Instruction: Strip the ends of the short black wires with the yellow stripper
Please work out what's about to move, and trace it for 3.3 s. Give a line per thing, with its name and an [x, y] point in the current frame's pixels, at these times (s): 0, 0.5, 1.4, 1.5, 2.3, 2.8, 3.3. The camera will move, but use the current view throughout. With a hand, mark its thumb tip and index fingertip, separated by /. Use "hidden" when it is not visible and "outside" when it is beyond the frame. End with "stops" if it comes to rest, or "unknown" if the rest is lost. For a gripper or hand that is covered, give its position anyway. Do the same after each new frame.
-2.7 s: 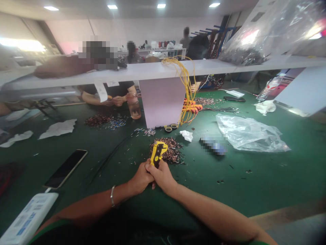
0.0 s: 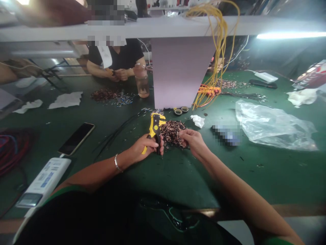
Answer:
yellow wire stripper: [155, 129] [154, 127] [162, 136] [162, 136] [161, 142] [161, 141] [156, 134]
left hand: [157, 147]/[162, 140] [155, 144]/[162, 137] [154, 150]/[166, 147] [153, 150]/[165, 147] [155, 156]/[166, 153] [158, 161]/[167, 156] [161, 150]/[161, 141]
right hand: [179, 134]/[181, 136] [175, 141]/[176, 141] [170, 144]/[171, 143] [171, 144]/[172, 144] [171, 150]/[169, 150] [179, 142]/[175, 140] [167, 148]/[168, 140]

